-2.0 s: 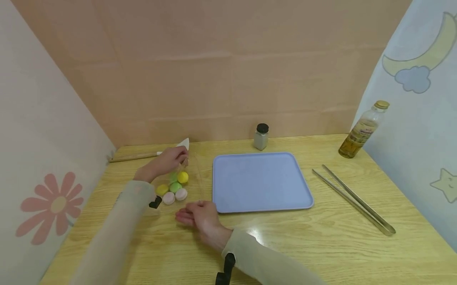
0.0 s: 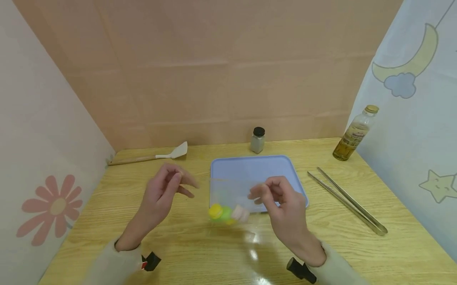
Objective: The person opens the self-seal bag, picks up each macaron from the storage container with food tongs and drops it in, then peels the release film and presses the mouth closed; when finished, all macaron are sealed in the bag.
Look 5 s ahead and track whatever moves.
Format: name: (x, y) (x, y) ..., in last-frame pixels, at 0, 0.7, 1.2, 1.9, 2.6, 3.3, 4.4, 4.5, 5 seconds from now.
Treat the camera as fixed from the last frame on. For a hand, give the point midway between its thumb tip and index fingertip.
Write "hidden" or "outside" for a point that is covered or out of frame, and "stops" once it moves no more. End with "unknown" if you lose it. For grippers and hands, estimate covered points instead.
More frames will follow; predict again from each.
clear self-seal bag of macarons: (230, 199) (241, 202) (242, 201) (242, 202) (239, 212) (237, 213) stops
thin release film strip: hidden (246, 170) (246, 170) (245, 170) (269, 172) stops
left hand: (185, 179) (212, 188) (216, 189) (216, 188) (219, 190) (220, 190) stops
right hand: (264, 191) (276, 187) (280, 187) (285, 174) (218, 177) (214, 180) stops

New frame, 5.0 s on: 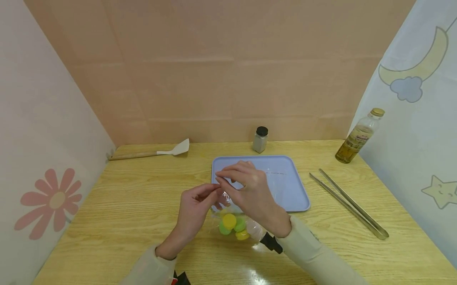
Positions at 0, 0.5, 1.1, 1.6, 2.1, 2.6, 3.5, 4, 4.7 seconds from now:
clear self-seal bag of macarons: (239, 215) (237, 214) (234, 213) (234, 213) (234, 213) (234, 211) (241, 205) (243, 204) (245, 204)
thin release film strip: (271, 173) (271, 173) (272, 175) (272, 177) (272, 172) (272, 172) (234, 170) (247, 171) (261, 163)
right hand: (220, 179) (220, 178) (220, 176) (221, 175) (222, 174) (222, 172) (234, 160) (249, 151) (262, 136)

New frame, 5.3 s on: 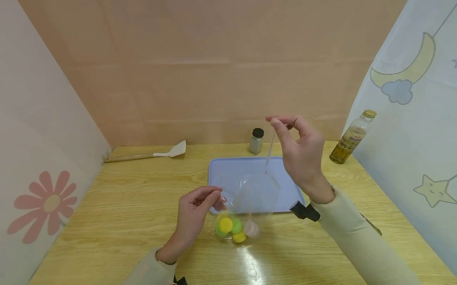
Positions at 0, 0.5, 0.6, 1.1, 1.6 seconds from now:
thin release film strip: (269, 154) (275, 147) (278, 144) (291, 138) (298, 137)
right hand: (277, 121) (291, 112) (295, 109) (311, 98) (326, 91)

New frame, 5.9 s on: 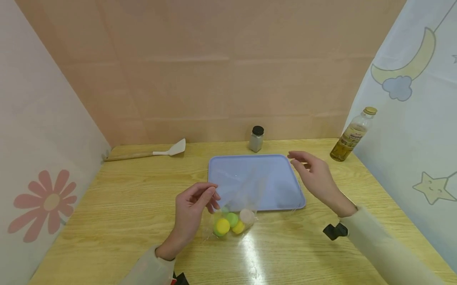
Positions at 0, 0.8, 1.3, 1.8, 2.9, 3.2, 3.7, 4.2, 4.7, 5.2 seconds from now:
left hand: (218, 191) (215, 189) (208, 185) (207, 183) (202, 179) (201, 179) (200, 181) (199, 186) stops
right hand: (295, 158) (264, 177) (270, 177) (272, 178) (274, 176) (274, 175) (276, 176) (279, 184) (280, 188) (279, 188)

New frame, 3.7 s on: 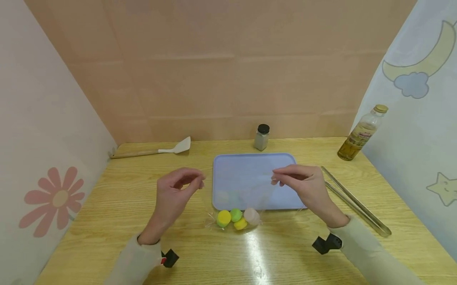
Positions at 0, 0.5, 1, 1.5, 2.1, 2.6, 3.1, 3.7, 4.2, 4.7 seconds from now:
right hand: (282, 176) (284, 184) (285, 187) (285, 188) (284, 187) (283, 187) (283, 187) (282, 188) (281, 186) (280, 183)

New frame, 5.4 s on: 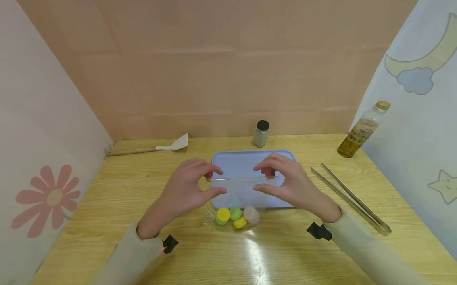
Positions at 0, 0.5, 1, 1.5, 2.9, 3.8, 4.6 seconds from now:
clear self-seal bag of macarons: (237, 202) (236, 203) (237, 203) (236, 203) (237, 205) (189, 218) (169, 187)
left hand: (227, 186) (234, 187) (233, 188) (222, 186) (202, 194) (140, 208) (135, 166)
right hand: (259, 182) (245, 187) (246, 186) (259, 186) (285, 188) (235, 200) (203, 162)

